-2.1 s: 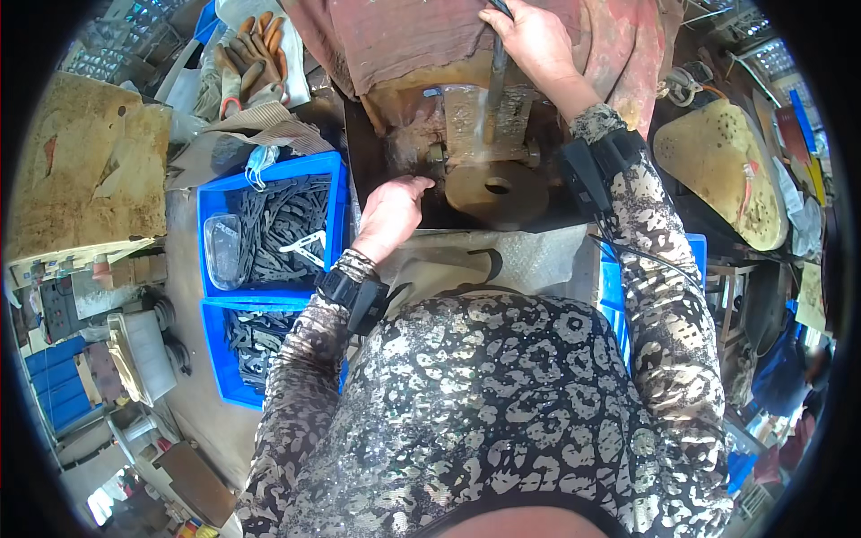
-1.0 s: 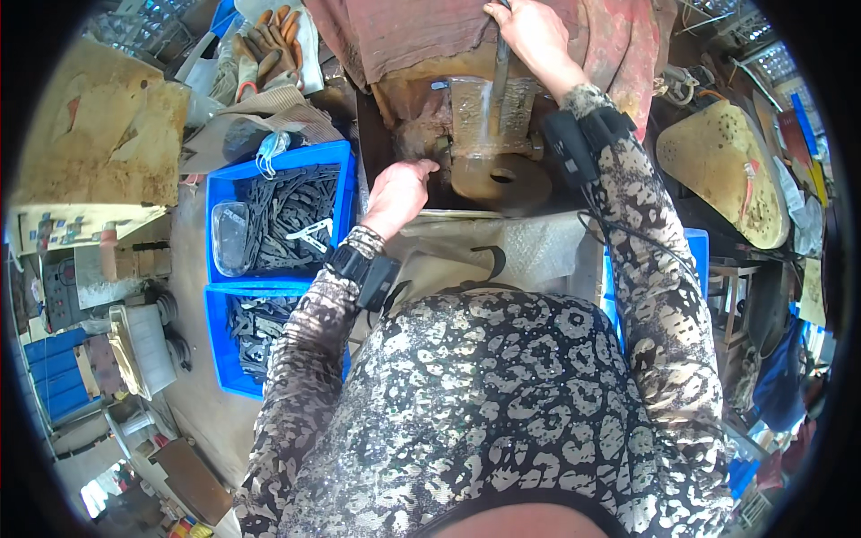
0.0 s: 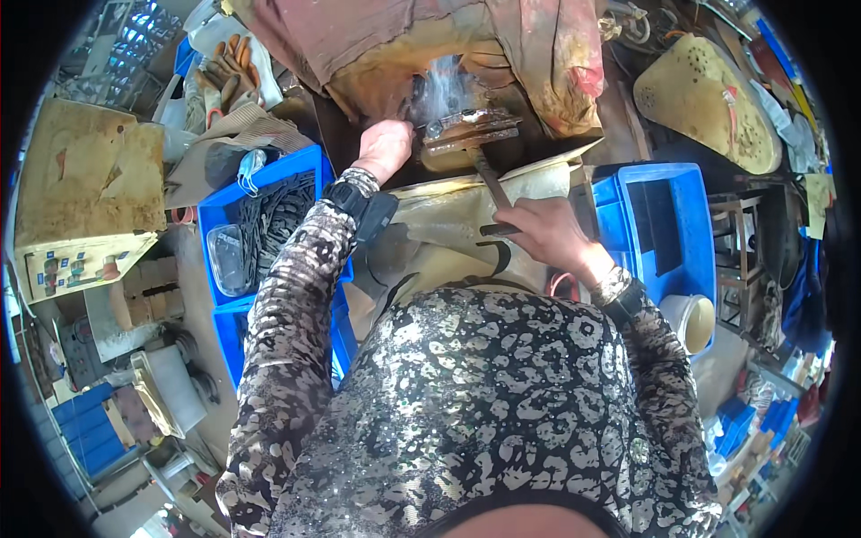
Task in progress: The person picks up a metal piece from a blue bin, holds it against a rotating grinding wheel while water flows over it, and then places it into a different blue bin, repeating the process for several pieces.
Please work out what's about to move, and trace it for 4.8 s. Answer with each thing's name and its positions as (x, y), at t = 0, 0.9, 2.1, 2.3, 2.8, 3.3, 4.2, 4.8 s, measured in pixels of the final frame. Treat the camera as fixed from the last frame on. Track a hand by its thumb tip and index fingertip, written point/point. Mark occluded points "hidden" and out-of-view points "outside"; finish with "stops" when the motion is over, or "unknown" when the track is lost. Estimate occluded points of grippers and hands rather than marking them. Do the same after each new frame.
hinged metal clamp with lever handle: (471, 136) (473, 160) (456, 134) (449, 133) (421, 91) (422, 74) (438, 109) (438, 109)
bundle of dark metal strips: (502, 229) (476, 113) (494, 223) (488, 223) outside outside (481, 131) (457, 141)
dark flat metal strip: (430, 124) (452, 119) hidden hidden hidden hidden hidden hidden
dark flat metal strip: (402, 110) hidden (423, 119) (413, 121) (380, 82) stops
left hand: (408, 137)/(403, 138) (440, 137)/(430, 143) (395, 134)/(411, 123) (384, 134)/(398, 121) (367, 156)/(373, 145) (372, 158)/(378, 151) (356, 181)/(359, 174) (457, 151)/(469, 137)
right hand: (507, 240)/(503, 220) (467, 107)/(466, 101) (485, 240)/(480, 216) (483, 236)/(479, 211) (421, 21)/(427, 8) outside (485, 157)/(477, 157) (455, 169)/(449, 169)

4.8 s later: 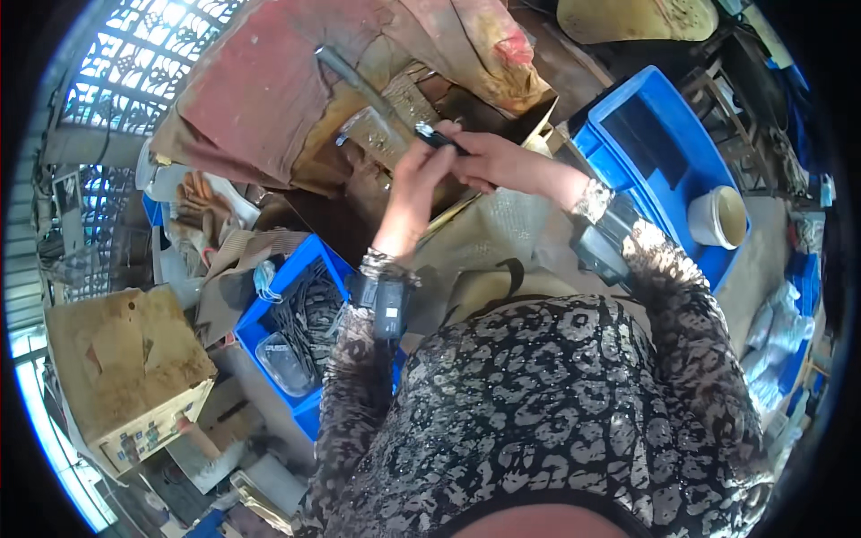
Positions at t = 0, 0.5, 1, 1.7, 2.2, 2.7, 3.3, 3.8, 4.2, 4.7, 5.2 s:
bundle of dark metal strips: (441, 140) (527, 142) (668, 234) (727, 214) (705, 221) (706, 235) (672, 199) (666, 181) (665, 179) (655, 184) hidden
left hand: (446, 150)/(451, 130) (526, 144)/(531, 128) (493, 120)/(487, 101) (482, 107)/(462, 98) (482, 110)/(461, 100) (484, 107)/(463, 96) (484, 108)/(466, 100) (470, 119)/(452, 114) (467, 123)/(449, 122) (460, 123)/(445, 123) (470, 125)/(452, 129)
right hand: (453, 167)/(448, 170) (553, 175)/(547, 172) (674, 238)/(673, 240) (729, 225)/(727, 232) (707, 230)/(705, 230) (699, 250)/(700, 259) (667, 208)/(662, 218) (665, 184)/(665, 191) (662, 178)/(667, 193) (646, 193)/(648, 199) (647, 199)/(650, 204)

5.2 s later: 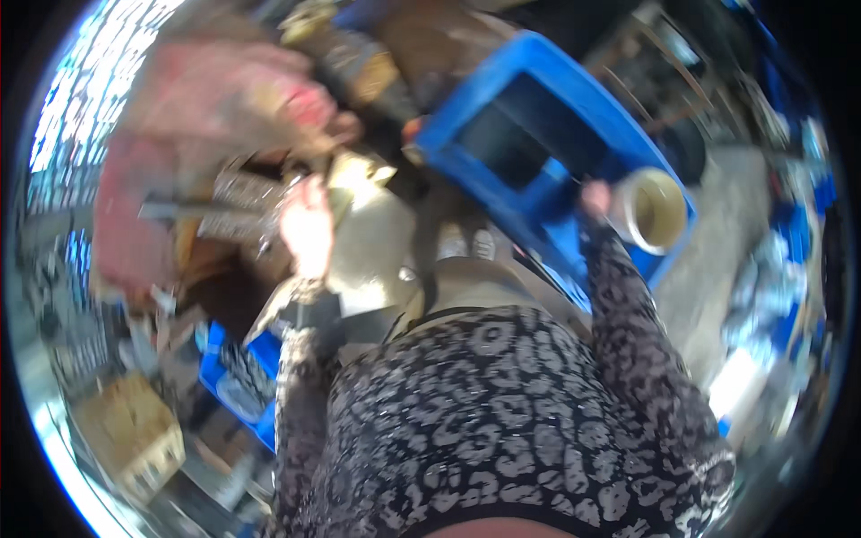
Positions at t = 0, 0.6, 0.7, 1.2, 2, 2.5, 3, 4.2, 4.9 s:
hinged metal clamp with lever handle: (239, 208) (239, 208) (239, 208) (261, 199) (263, 198) (266, 200) (266, 199) (262, 208) (277, 242)
dark flat metal strip: hidden (213, 242) (213, 242) (213, 242) (213, 242) (213, 242) (213, 242) (213, 242) (276, 236)
left hand: (321, 183)/(314, 186) (243, 303)/(235, 297) (241, 324)/(233, 319) (248, 299)/(241, 289) (275, 275)/(270, 263) (278, 274)/(273, 257) (283, 273)/(275, 255) (273, 272)/(271, 270) (280, 246)/(284, 244)
right hand: (587, 179)/(593, 184) (270, 59)/(281, 52) (191, 132)/(205, 106) (164, 164)/(160, 138) (173, 149)/(162, 140) (175, 146)/(166, 137) (177, 146)/(173, 137) (182, 159)/(172, 153) (300, 301)/(286, 304)

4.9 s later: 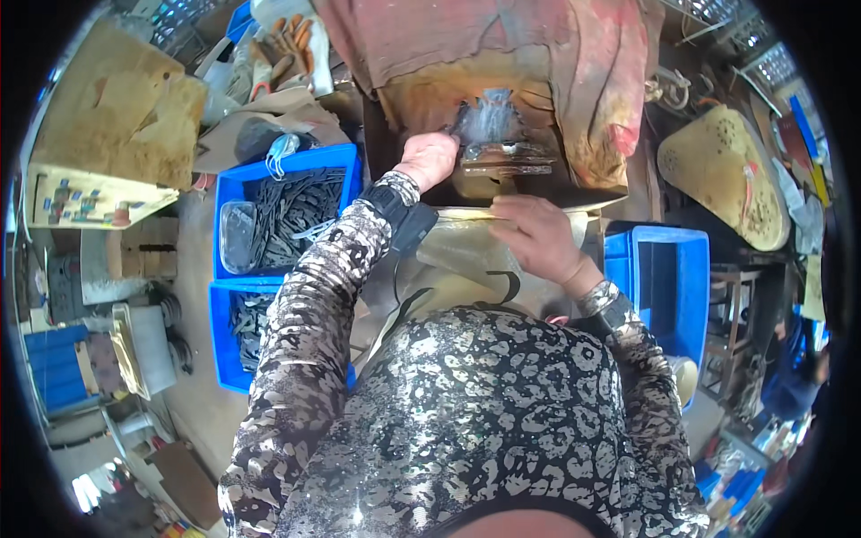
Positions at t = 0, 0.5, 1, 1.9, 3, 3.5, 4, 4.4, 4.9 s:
hinged metal clamp with lever handle: (504, 161) (504, 170) (499, 174) (499, 174) (506, 179) (498, 175) stops
dark flat metal strip: (471, 145) (480, 148) (538, 140) (543, 163) (523, 273) (516, 270) (513, 274) (512, 148) (509, 145)
dark flat metal strip: hidden hidden hidden (276, 179) (490, 148) stops
left hand: (444, 150)/(445, 151) (438, 168)/(436, 170) (443, 179)/(446, 175) (283, 189)/(283, 182) (450, 155)/(477, 147) (454, 152)/(483, 141) (445, 151)/(472, 148) (441, 154)/(473, 147) (451, 159)/(479, 150)
right hand: (506, 236)/(496, 227) (509, 267)/(503, 255) (524, 151)/(517, 142) (532, 181)/(521, 175) (517, 280)/(518, 260) (520, 275)/(516, 259) (517, 280)/(513, 262) (513, 154)/(514, 141) (509, 153)/(511, 145)

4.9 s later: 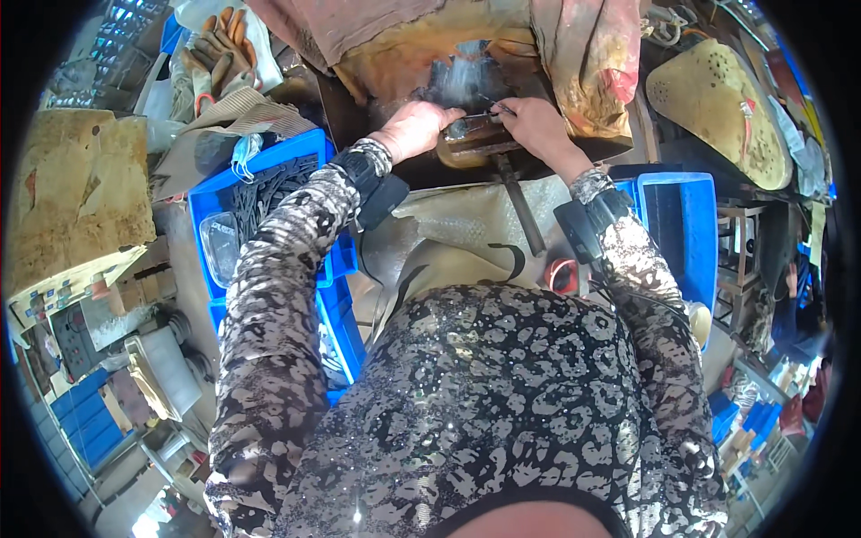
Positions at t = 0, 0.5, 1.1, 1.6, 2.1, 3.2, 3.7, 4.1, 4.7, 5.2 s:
hinged metal clamp with lever handle: (487, 143) (487, 135) (498, 145) (462, 77) (452, 90) stops
dark flat metal strip: (495, 104) (537, 219) (568, 120) outside outside (552, 86) (546, 90) (545, 95) (543, 96) (527, 111)
dark flat metal strip: (472, 117) (385, 64) stops
dark flat metal strip: hidden hidden hidden hidden hidden hidden hidden hidden (287, 263) (413, 117)
left hand: (434, 127)/(463, 113) (397, 114)/(404, 76) (260, 288)/(259, 276) (286, 331)/(284, 321) (307, 329)/(305, 320) (318, 343)/(316, 344) (316, 340)/(314, 343) (320, 284)/(316, 288) (280, 267)/(277, 262) (395, 164)/(410, 136)
right hand: (497, 113)/(497, 104) (537, 240)/(523, 197) (540, 114)/(543, 93) outside outside (552, 94)/(552, 88) (543, 99)/(544, 93) (541, 103)/(543, 98) (538, 106)/(539, 100) (521, 137)/(528, 137)

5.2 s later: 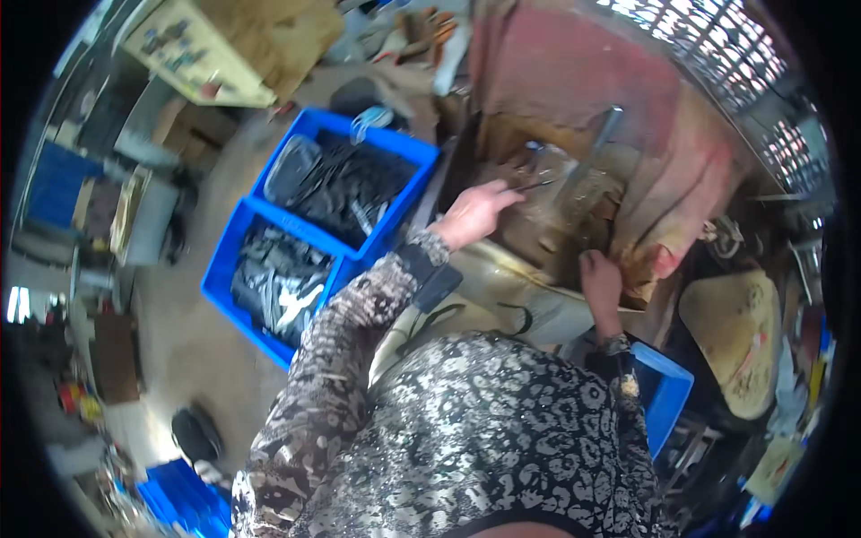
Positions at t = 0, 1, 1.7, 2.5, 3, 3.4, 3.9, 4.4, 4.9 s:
dark flat metal strip: (598, 241) (559, 247) (557, 235) (573, 228) (571, 227) (574, 227) (573, 226) (567, 221) (569, 219)
dark flat metal strip: (533, 187) (484, 191) (494, 174) (502, 189) stops
left hand: (495, 208)/(522, 198) (466, 208)/(483, 202) (466, 193)/(479, 188) (479, 201)/(489, 202) (473, 198)/(486, 198) (477, 200)/(488, 202) (474, 197)/(485, 199) (469, 193)/(480, 193) (469, 189)/(478, 191)
right hand: (584, 256)/(588, 260) (563, 258)/(563, 263) (560, 252)/(559, 255) (573, 245)/(575, 249) (571, 245)/(573, 249) (573, 244)/(574, 248) (571, 242)/(572, 247) (566, 241)/(565, 246) (567, 240)/(565, 242)

